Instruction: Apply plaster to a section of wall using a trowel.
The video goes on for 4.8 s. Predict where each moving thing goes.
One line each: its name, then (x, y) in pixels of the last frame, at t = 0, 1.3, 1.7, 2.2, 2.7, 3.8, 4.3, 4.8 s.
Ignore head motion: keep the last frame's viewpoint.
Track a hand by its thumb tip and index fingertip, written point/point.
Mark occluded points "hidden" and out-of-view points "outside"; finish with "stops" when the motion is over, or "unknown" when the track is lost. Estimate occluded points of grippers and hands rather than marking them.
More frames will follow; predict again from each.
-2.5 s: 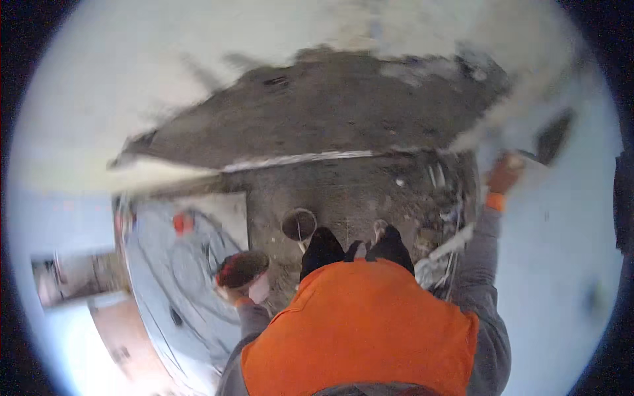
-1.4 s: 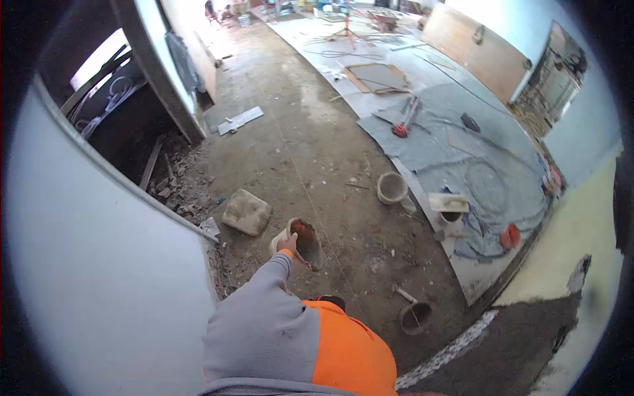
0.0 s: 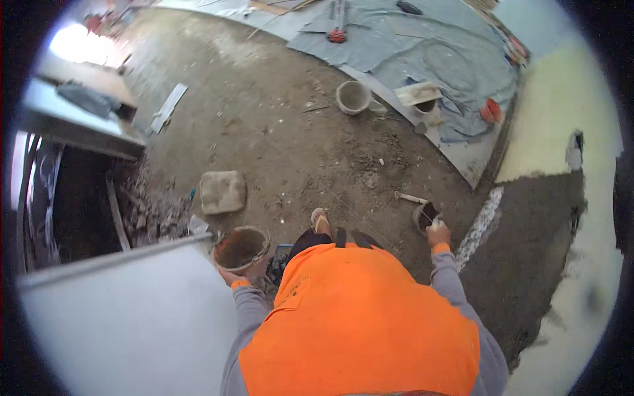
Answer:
small mortar-stained bucket: (243, 251) (247, 160) (240, 148) (213, 163) (203, 123) (181, 108) (165, 75) (146, 52)
pointed steel trowel with wooden handle: (429, 216) (300, 33) (345, 59) (391, 62) (332, 25) (270, 6) outside outside
left hand: (222, 265)/(225, 260) (236, 173)/(250, 175) (227, 166)/(232, 167) (194, 168)/(209, 182) (185, 132)/(201, 138) (166, 112)/(179, 121) (151, 79)/(161, 86) (135, 55)/(141, 62)
right hand: (429, 226)/(436, 225) (320, 45)/(324, 47) (348, 66)/(351, 63) (387, 78)/(392, 76) (333, 36)/(341, 36) (275, 10)/(282, 8) (246, 1)/outside outside

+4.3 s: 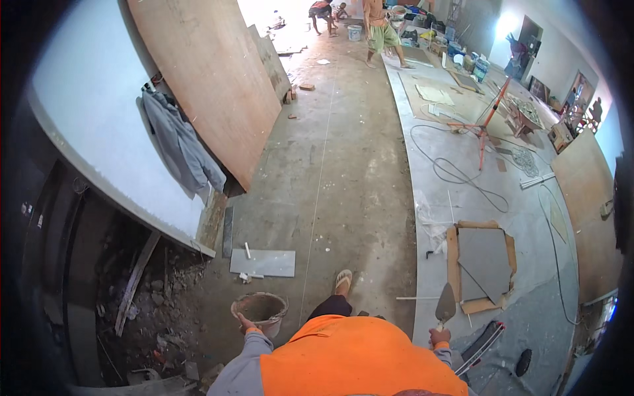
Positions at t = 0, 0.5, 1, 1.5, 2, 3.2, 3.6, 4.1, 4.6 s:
small mortar-stained bucket: (260, 313) (280, 216) (300, 182) (305, 161) (305, 120) (349, 66) (373, 50) (379, 46) (385, 45)
pointed steel trowel with wooden handle: (445, 307) (449, 290) (460, 224) (451, 171) (442, 161) (410, 76) (400, 60) (403, 55) (408, 42)
left hand: (238, 310)/(245, 321) (260, 208)/(263, 221) (280, 169)/(281, 182) (291, 146)/(292, 159) (294, 110)/(294, 122) (336, 60)/(340, 66) (358, 45)/(365, 48) (365, 41)/(372, 44) (373, 40)/(379, 42)
right hand: (431, 328)/(434, 330) (437, 299)/(440, 304) (448, 232)/(453, 237) (444, 180)/(449, 185) (432, 168)/(436, 173) (404, 79)/(404, 82) (395, 61)/(394, 65) (399, 55)/(398, 59) (403, 43)/(403, 46)

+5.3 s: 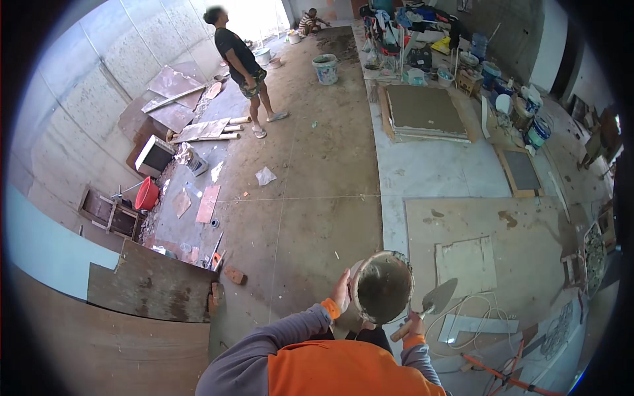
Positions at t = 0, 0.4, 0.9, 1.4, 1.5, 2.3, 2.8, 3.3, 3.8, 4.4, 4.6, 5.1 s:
small mortar-stained bucket: (382, 287) (388, 282) (423, 302) (445, 313) (448, 311) hidden hidden hidden hidden hidden hidden hidden
pointed steel trowel with wooden handle: (434, 302) (448, 287) (438, 289) (443, 299) (429, 296) (399, 261) (230, 328) outside (278, 380) (285, 385) (272, 377) (255, 360)
left hand: (344, 268)/(362, 272) (354, 268)/(369, 272) (293, 319)/(281, 313) (298, 321)/(287, 315) (300, 318)/(289, 312) (260, 354)/(260, 355) (246, 319)/(258, 315) (274, 394)/outside (283, 372)/(287, 376) (294, 379)/(298, 387) (286, 376)/(288, 384) (273, 367)/(270, 374)
right hand: (413, 307)/(412, 308) (427, 297)/(425, 300) (419, 302)/(424, 303) (446, 309)/(447, 309) (425, 315)/(428, 312) (395, 277)/(400, 272) (258, 333)/(250, 321) (368, 248)/(375, 247) (342, 247)/(344, 239) (379, 252)/(380, 246) (388, 269)/(392, 263) (382, 293)/(385, 286)

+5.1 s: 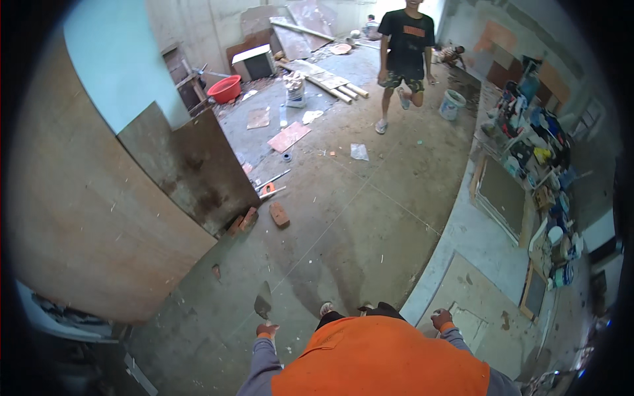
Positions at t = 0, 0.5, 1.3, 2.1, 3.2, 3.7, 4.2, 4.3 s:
pointed steel trowel with wooden handle: (263, 304) (284, 307) (272, 340) (291, 306) (292, 317) (294, 306) (284, 309) (284, 309)
left hand: (279, 321)/(267, 324) (294, 330)/(281, 327) (288, 357)/(272, 353) (298, 328)/(284, 330) (297, 341)/(284, 339) (305, 332)/(292, 330) (290, 331)/(279, 329) (291, 331)/(279, 328)
right hand: (434, 315)/(437, 311) (440, 333)/(442, 333) (440, 319)/(441, 318) (438, 341)/(438, 340) (431, 341)/(433, 337) (436, 339)/(436, 338) stops

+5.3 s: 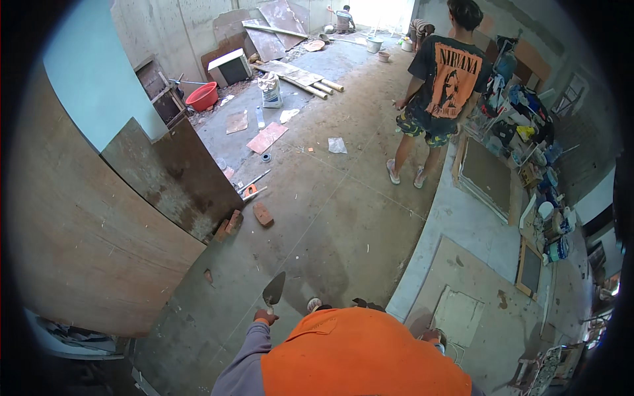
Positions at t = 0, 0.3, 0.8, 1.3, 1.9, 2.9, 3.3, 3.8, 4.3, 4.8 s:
pointed steel trowel with wooden handle: (273, 292) (272, 294) (270, 301) (270, 300) (268, 299) (255, 319) (251, 326) (261, 327) (270, 347) (262, 335)
right hand: (423, 337)/(425, 336) (427, 326)/(428, 325) (428, 321)/(428, 317) (428, 322)/(428, 321) (423, 329)/(425, 327) (403, 299)/(403, 299) (393, 262)/(395, 261) (392, 243)/(393, 241) (384, 236)/(384, 235) (386, 239)/(386, 237)

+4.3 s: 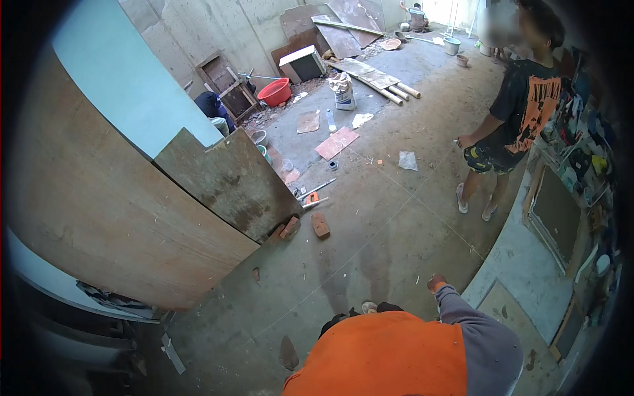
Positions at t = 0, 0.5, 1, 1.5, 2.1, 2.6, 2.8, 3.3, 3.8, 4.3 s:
pointed steel trowel with wooden handle: (288, 355) (285, 344) (291, 350) (286, 347) (280, 338) (280, 326) (284, 328) (306, 274) (303, 299) (283, 379)
left hand: (303, 360)/(294, 364) (301, 366)/(290, 365) (307, 369)/(295, 372) (301, 367)/(289, 368) (293, 358)/(284, 359) (293, 340)/(286, 340) (305, 324)/(298, 321) (308, 297)/(302, 294) (297, 324)/(288, 320) (299, 387)/(291, 393)
right hand: (431, 281)/(433, 279) (433, 284)/(434, 281) (437, 289)/(439, 286) (433, 289)/(434, 286) (435, 301)/(437, 299) (438, 309)/(440, 307) (447, 315)/(448, 313) (430, 377)/(430, 376) (439, 346)/(441, 343) (420, 272)/(421, 268)

